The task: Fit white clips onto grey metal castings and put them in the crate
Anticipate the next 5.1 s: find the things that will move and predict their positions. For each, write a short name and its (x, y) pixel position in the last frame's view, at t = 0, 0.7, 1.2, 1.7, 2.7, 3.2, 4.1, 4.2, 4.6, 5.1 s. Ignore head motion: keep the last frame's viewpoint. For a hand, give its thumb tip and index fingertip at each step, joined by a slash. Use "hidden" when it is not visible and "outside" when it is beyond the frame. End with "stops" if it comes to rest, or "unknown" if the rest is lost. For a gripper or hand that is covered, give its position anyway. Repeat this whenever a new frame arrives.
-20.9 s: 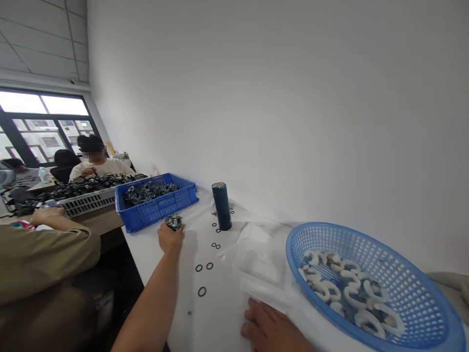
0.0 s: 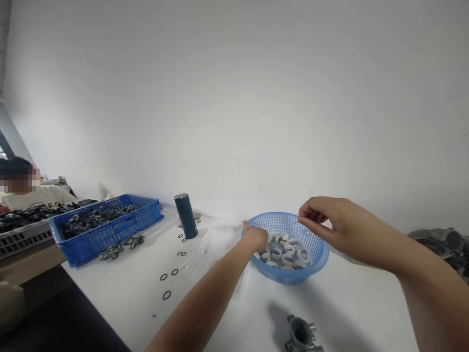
white C-shaped plastic clip: hidden (267, 254) (265, 232) (265, 193) (262, 198) (265, 202) (288, 217) (289, 216) (296, 226) (310, 218)
thin metal pin: hidden hidden hidden hidden (271, 215) (270, 214) (281, 201) (289, 201) (297, 199) (323, 186)
left hand: (269, 253)/(264, 244) (268, 261)/(264, 253) (272, 235)/(267, 230) (267, 194)/(262, 183) (264, 188)/(265, 186) (262, 188)/(263, 198) (280, 199)/(293, 206) (280, 198)/(292, 208) (302, 214)/(296, 235) (306, 221)/(304, 220)
right hand: (299, 220)/(303, 225) (298, 230)/(306, 240) (299, 230)/(307, 240) (287, 205)/(289, 217) (281, 214)/(279, 222) (281, 214)/(279, 222) (297, 203)/(294, 211) (300, 203)/(296, 210) (304, 204)/(304, 208) (327, 191)/(325, 199)

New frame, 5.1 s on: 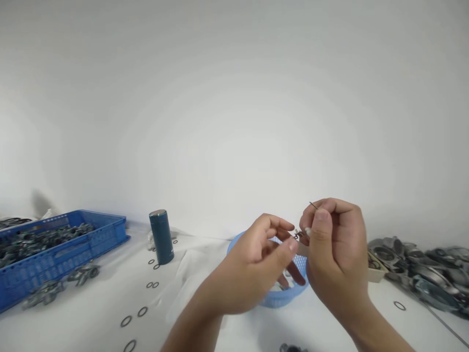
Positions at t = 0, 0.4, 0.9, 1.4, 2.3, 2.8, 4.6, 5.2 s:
grey metal casting: (292, 349) (292, 349) (292, 349) outside outside outside outside outside
white C-shaped plastic clip: (304, 236) (308, 290) (315, 325) outside outside outside hidden hidden
thin metal pin: (314, 205) (314, 253) (313, 295) (313, 328) hidden hidden hidden hidden
left hand: (301, 239)/(296, 238) (325, 317)/(309, 304) outside/(294, 326) outside outside outside outside outside
right hand: (318, 211)/(316, 218) (315, 260)/(314, 270) unknown

